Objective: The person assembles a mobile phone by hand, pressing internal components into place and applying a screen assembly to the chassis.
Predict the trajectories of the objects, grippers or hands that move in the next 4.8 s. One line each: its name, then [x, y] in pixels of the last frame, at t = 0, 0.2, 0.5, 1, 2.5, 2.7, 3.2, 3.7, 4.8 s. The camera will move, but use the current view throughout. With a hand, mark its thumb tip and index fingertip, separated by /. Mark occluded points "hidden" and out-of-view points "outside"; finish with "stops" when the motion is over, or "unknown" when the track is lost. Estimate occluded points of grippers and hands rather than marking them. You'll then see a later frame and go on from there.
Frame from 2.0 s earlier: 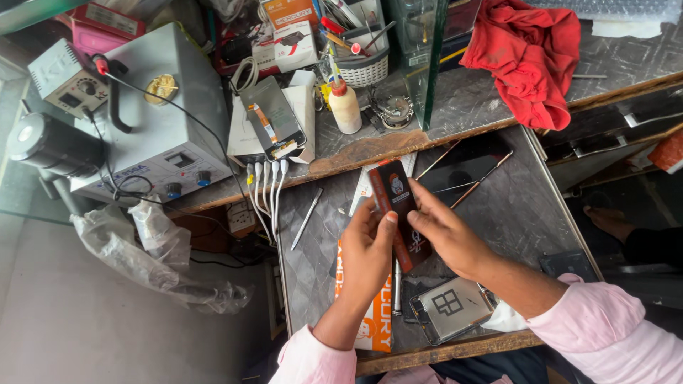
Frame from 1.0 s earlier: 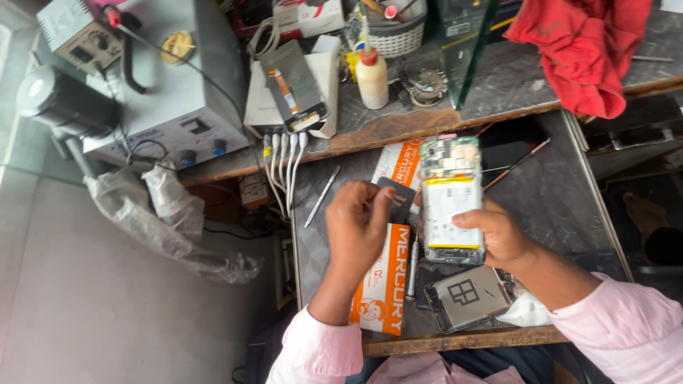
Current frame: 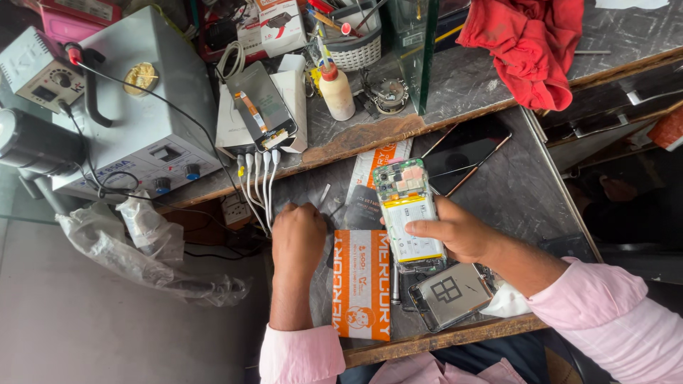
opened smartphone with black and orange screen film: [410, 215] [410, 215] [407, 225] [408, 237] [408, 232] [403, 237] [406, 240] [406, 241] [408, 212]
thin metal pry tool: [319, 203] [303, 194] [336, 200] [349, 201] [339, 200] [337, 197] [339, 201] [339, 200] [361, 198]
left hand: [316, 214]/[315, 215] [316, 200]/[317, 195] [353, 203]/[353, 197] [373, 208]/[369, 201] [359, 203]/[356, 203] [358, 204]/[356, 205] [355, 205]/[358, 207] [357, 203]/[360, 208] [381, 212]/[377, 207]
right hand: [409, 230]/[389, 208] [408, 223]/[393, 196] [403, 225]/[388, 207] [399, 236]/[383, 216] [404, 230]/[388, 213] [405, 237]/[385, 220] [406, 239]/[385, 221] [404, 240]/[383, 222] [413, 210]/[398, 185]

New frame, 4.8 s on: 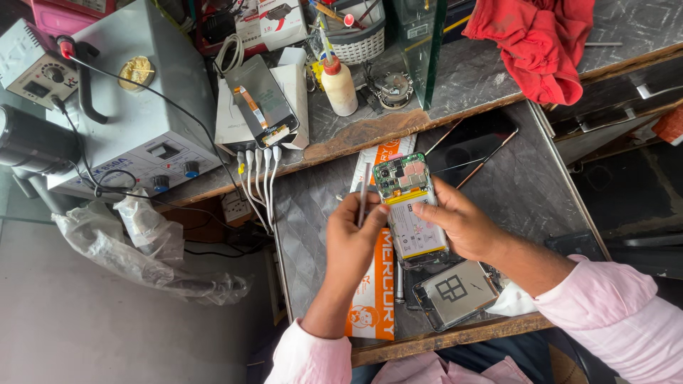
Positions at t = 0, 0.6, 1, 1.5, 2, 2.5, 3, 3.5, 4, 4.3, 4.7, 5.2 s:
opened smartphone with black and orange screen film: [412, 209] [401, 214] [400, 216] [400, 217] [400, 217] [399, 217] [407, 211] [406, 211] [401, 214] [398, 218] [402, 213] [406, 212]
thin metal pry tool: [364, 195] [359, 194] [359, 198] [359, 199] [360, 199] [359, 199] [344, 182] [341, 188] [338, 195] stops
left hand: [385, 209]/[380, 204] [386, 201]/[384, 204] [385, 203]/[384, 205] [386, 201]/[382, 207] [386, 202]/[383, 203] [387, 202]/[383, 204] [353, 192]/[363, 197] [367, 203]/[357, 198] [384, 212]/[387, 199] [384, 214]/[383, 209] [386, 218]/[385, 217] [396, 217]/[394, 206]
right hand: [418, 207]/[402, 181] [414, 212]/[395, 192] [412, 215]/[392, 195] [411, 217]/[391, 197] [409, 217]/[391, 197] [409, 218]/[392, 198] [417, 207]/[399, 188] [415, 210]/[398, 190] [410, 218]/[400, 202] [409, 225]/[396, 196] [414, 218]/[400, 197] [419, 218]/[405, 197]

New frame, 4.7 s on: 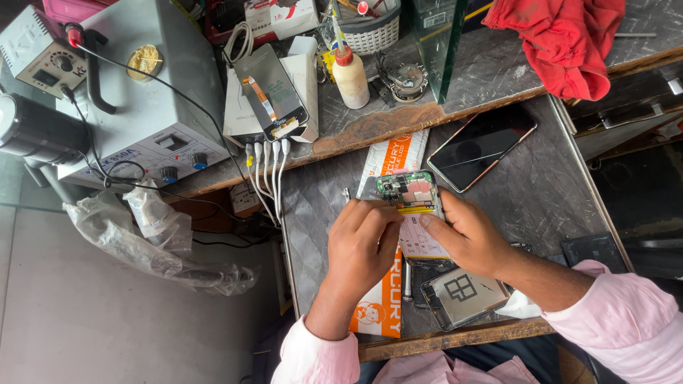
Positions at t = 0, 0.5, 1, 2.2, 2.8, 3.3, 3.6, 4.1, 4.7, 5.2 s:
left hand: [397, 219]/[396, 219] [408, 219]/[406, 208] [406, 219]/[405, 210] [402, 215]/[397, 191] [397, 213]/[393, 192] [401, 215]/[392, 188] [398, 215]/[390, 188] [401, 214]/[393, 193] stops
right hand: [426, 219]/[411, 197] [431, 220]/[417, 197] [430, 224]/[416, 201] [427, 229]/[414, 206] [427, 229]/[412, 207] [426, 229]/[412, 209] [425, 229]/[412, 205] [428, 226]/[409, 204] [437, 209]/[413, 198] [438, 207]/[411, 199]

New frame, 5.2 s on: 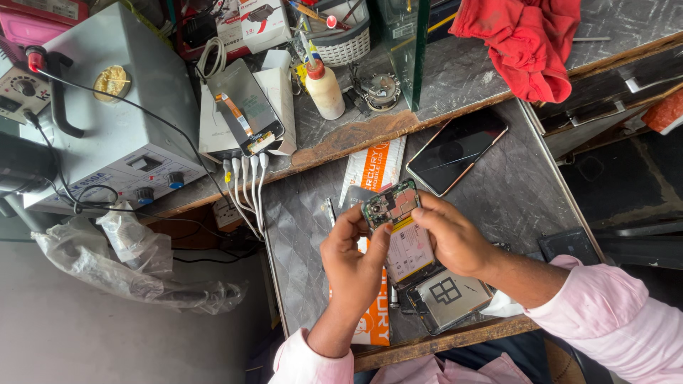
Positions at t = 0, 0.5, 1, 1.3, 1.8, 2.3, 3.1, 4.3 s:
opened smartphone with black and orange screen film: [401, 230] [413, 221] [410, 212] [416, 228] [407, 212] [369, 238] [374, 235] [377, 238]
left hand: [388, 226]/[373, 206] [387, 223]/[388, 206] [388, 225]/[393, 221] [407, 240]/[422, 233] [377, 210]/[386, 199] [348, 212]/[365, 211] [370, 213]/[371, 205] [374, 217]/[376, 208]
right hand: [418, 212]/[392, 205] [433, 199]/[410, 184] [444, 178]/[399, 185] [420, 229]/[389, 226] [408, 216]/[399, 208] [412, 235]/[384, 233] [404, 234]/[397, 234] [403, 239]/[400, 241]

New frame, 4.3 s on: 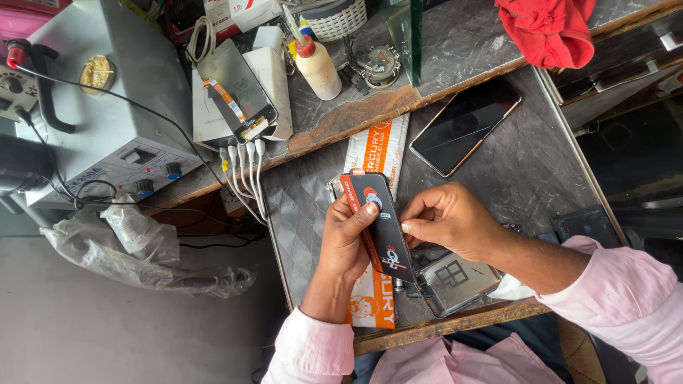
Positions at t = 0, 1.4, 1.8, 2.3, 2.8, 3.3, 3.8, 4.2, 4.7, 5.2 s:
opened smartphone with black and orange screen film: [379, 226] [378, 226] [379, 226] [378, 226] [378, 227] [380, 216] [391, 193] [391, 191] [393, 189] [398, 193]
left hand: [374, 205]/[377, 195] [375, 204]/[377, 196] [376, 204]/[378, 195] [376, 205]/[379, 195] [376, 204]/[379, 198] [349, 192]/[372, 185] [353, 199]/[380, 183] [349, 197]/[382, 182] [355, 198]/[390, 184] [356, 198]/[399, 186]
right hand: [406, 226]/[404, 228] [408, 222]/[404, 225] [410, 221]/[406, 224] [411, 219]/[407, 223] [410, 222]/[406, 225] [405, 214]/[392, 216] [418, 192]/[405, 194] [417, 190]/[402, 190] [418, 188]/[403, 187] [431, 173]/[411, 184]

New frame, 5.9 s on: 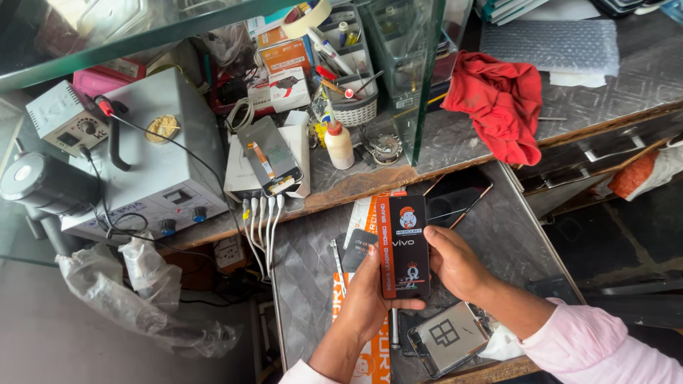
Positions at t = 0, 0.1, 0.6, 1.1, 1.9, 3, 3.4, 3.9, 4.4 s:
left hand: [370, 245]/[408, 246] [370, 247]/[406, 244] [365, 247]/[401, 238] [365, 246]/[399, 234] [361, 247]/[398, 233] [363, 249]/[397, 234] [363, 249]/[399, 235] [360, 244]/[400, 238] [369, 244]/[401, 241]
right hand: [430, 228]/[410, 240] [433, 229]/[412, 240] [437, 227]/[413, 235] [438, 225]/[410, 234] [429, 236]/[402, 248] [419, 251]/[402, 251] [430, 238]/[404, 247] stops

